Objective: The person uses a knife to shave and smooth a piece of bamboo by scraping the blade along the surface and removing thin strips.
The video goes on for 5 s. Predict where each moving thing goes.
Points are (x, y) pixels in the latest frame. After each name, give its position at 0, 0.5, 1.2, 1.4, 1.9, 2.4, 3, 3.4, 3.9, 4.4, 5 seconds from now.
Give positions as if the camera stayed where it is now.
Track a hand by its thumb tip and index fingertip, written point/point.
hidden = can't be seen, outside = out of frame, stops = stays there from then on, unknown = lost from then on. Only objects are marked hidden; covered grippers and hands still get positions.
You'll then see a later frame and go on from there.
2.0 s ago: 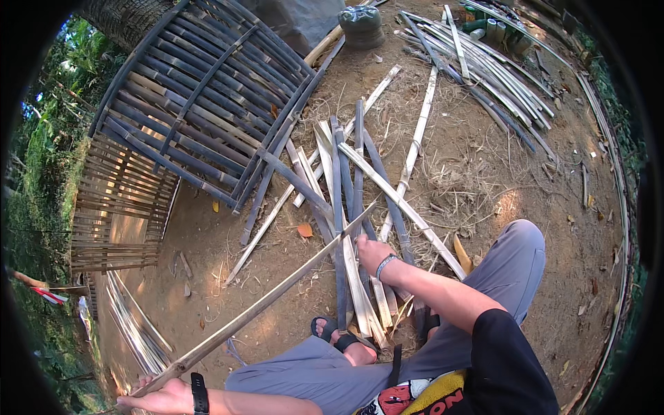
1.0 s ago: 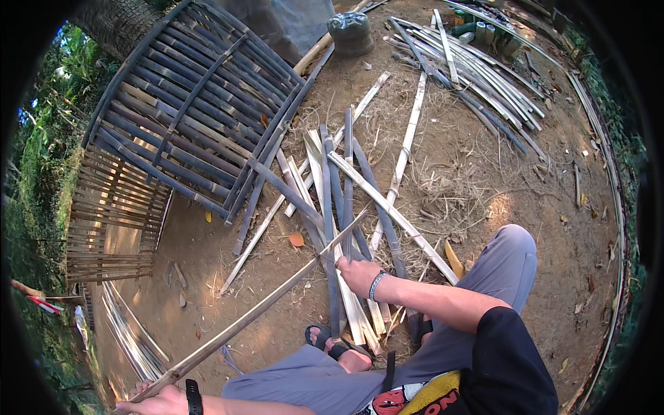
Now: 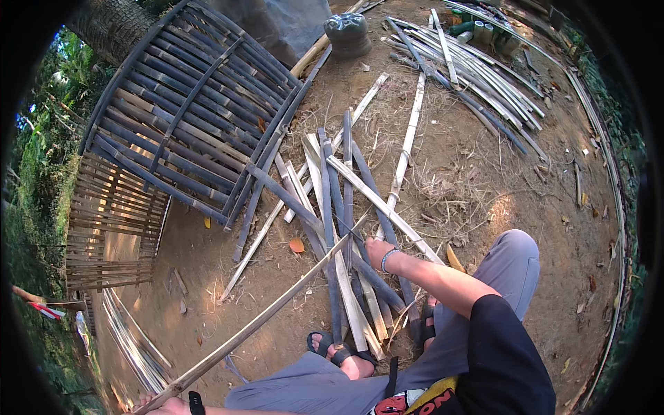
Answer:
narrow split bamboo strip: (270, 310) (277, 305) (278, 304) (261, 321) (259, 321) (256, 338) (295, 239) (310, 204) stops
knife with yellow handle: (362, 238) (363, 230) (356, 240) (322, 281) (350, 254) (369, 238) (385, 195) (393, 193) (400, 191) (357, 261) (356, 291)
left hand: outside/(136, 408) (116, 413)/(113, 400) outside/(112, 399) outside/(137, 411) outside/(144, 409) outside (303, 338)/(285, 321) (388, 323)/(384, 317) (378, 313)/(365, 308) (363, 309)/(369, 299) (358, 275)/(371, 272)
right hand: (373, 253)/(373, 248) (374, 244)/(374, 237) (365, 256)/(367, 251) (334, 302)/(335, 295) (365, 274)/(364, 267) (374, 253)/(382, 250) (380, 214)/(386, 216) (388, 211)/(393, 213) (396, 212)/(401, 214) (366, 281)/(369, 268) (365, 310)/(360, 276)

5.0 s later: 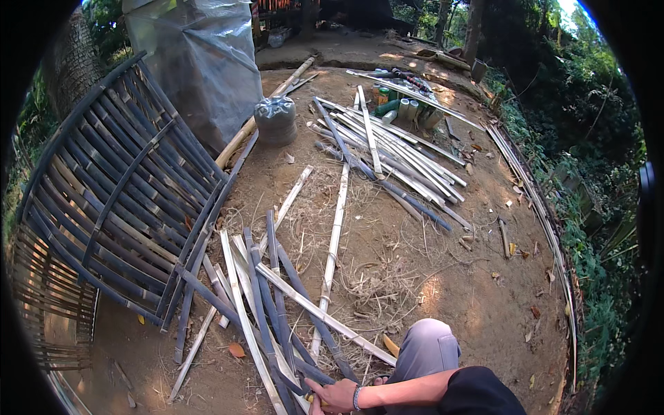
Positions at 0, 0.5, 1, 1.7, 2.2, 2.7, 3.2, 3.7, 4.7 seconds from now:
knife with yellow handle: (310, 394) outside outside (354, 294) (462, 172) (543, 227) (506, 132) (554, 171) (514, 94)
left hand: (310, 382)/(321, 376) (368, 410)/(372, 403) outside (372, 307)/(373, 307) (478, 189)/(473, 183) (551, 229)/(548, 237) (519, 140)/(517, 139) (560, 171)/(559, 176) (520, 114)/(514, 116)
right hand: (323, 408)/(310, 380) (387, 411)/(386, 402) (567, 368)/(563, 372) (588, 335)/(583, 344) (594, 280)/(590, 286) (572, 169)/(571, 172) (553, 123)/(549, 138) (540, 130)/(538, 144) (532, 80)/(531, 98)

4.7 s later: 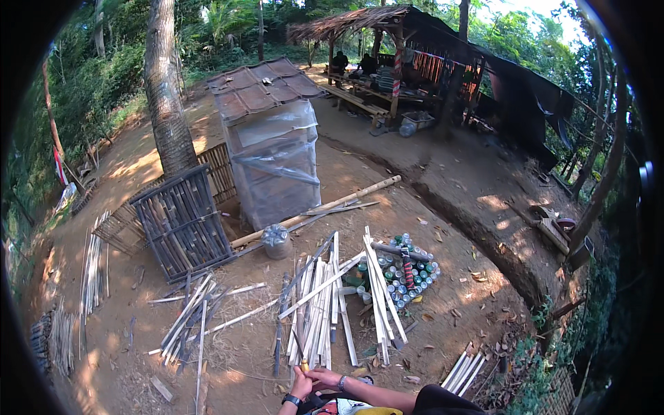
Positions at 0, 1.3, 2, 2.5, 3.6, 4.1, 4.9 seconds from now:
knife with yellow handle: (303, 361) (337, 305) (345, 302) stops
wide pale bamboo slat: (322, 286) (322, 286) (322, 286) (330, 291) (309, 294) (300, 303) (295, 300)
left hand: (309, 375)/(304, 370) (336, 325)/(332, 308) (298, 322)/(290, 313) (300, 316)/(295, 315) (289, 309)/(283, 306) (275, 317)/(271, 314) (264, 310)/(268, 303)
right hand: (306, 371)/(304, 376) (335, 310)/(333, 313) (343, 309)/(343, 309) stops

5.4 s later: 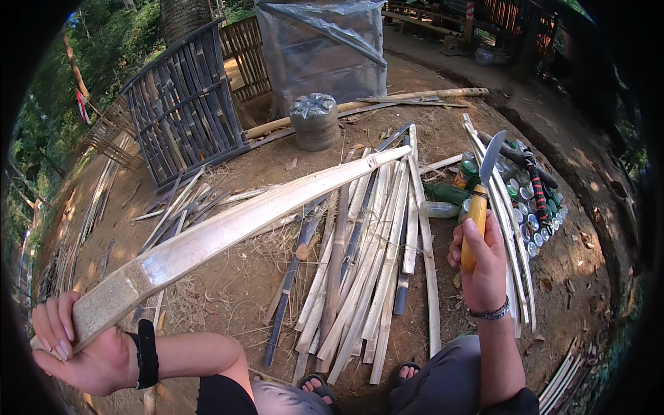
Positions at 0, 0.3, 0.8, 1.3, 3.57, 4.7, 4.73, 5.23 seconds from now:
knife with yellow handle: (480, 191) (462, 203) (327, 266) (331, 263) (297, 292) (339, 285) (337, 286) (333, 289)
wide pale bamboo slat: (265, 209) (261, 231) (265, 265) (279, 280) (316, 280) (278, 320) stops
right hand: (468, 221)/(466, 215) (443, 237)/(450, 230) (349, 286)/(357, 273) (331, 281)/(348, 263) (310, 309)/(318, 301) (354, 299)/(358, 293) (352, 301)/(356, 295) (350, 301)/(354, 297)

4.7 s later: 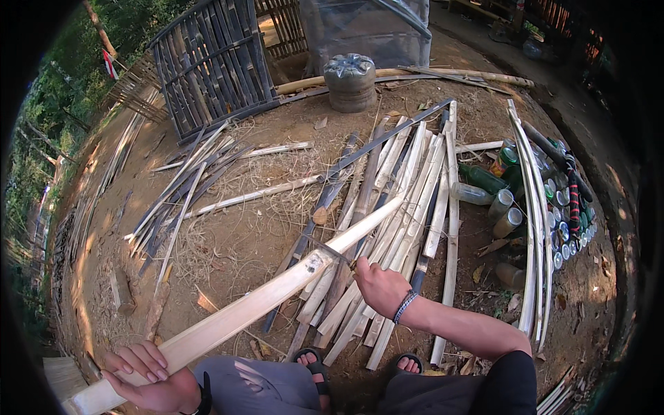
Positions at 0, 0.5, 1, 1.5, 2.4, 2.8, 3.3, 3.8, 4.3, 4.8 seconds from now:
knife with yellow handle: (347, 260) (342, 263) (337, 263) (327, 285) (338, 270) (330, 279) (336, 271) (323, 288) (311, 305) (340, 270)
wide pale bamboo slat: (273, 293) (278, 294) (273, 290) (278, 300) (277, 297) (269, 303) (274, 303) (271, 307) (265, 306) (272, 298)
left hand: (106, 369)/(131, 373) (108, 374)/(133, 380) (104, 362)/(128, 369) outside/(98, 391) (116, 409)/(132, 383) (118, 409)/(135, 389) outside/(132, 394) outside/(132, 397) outside/(127, 393) (120, 414)/(139, 393)
right hand: (361, 280)/(366, 274) (359, 279)/(364, 276) (363, 277)/(365, 271) (341, 301)/(352, 294) (356, 291)/(358, 283) (354, 296)/(355, 289) (354, 294)/(355, 288) (349, 304)/(348, 296) (348, 307)/(348, 299) (354, 294)/(356, 285)

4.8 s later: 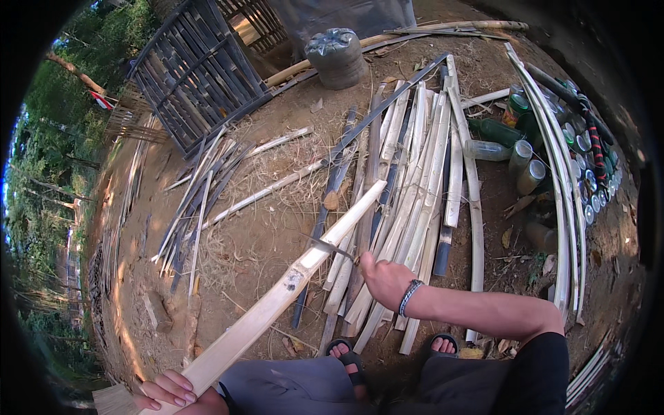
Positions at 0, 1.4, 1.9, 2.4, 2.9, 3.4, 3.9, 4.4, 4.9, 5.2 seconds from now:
knife with yellow handle: (350, 257) (353, 268) (329, 301) (342, 271) (366, 250) (349, 266) (357, 260) (397, 224) (386, 232) (398, 226)
wide pale bamboo slat: (277, 300) (273, 318) (269, 320) (273, 317) (276, 316) (271, 318) (274, 317) (275, 316) (282, 308) (282, 307)
left hand: outside/(160, 408) outside/(150, 414) outside outside outside outside outside outside outside outside/(147, 413)
right hand: (369, 280)/(370, 271) (374, 288)/(373, 279) (372, 289)/(372, 279) (371, 288)/(370, 278) (378, 275)/(376, 267) (378, 282)/(376, 274) (383, 268)/(384, 262) (412, 241)/(413, 238) (401, 250)/(402, 245) (404, 248)/(407, 242)

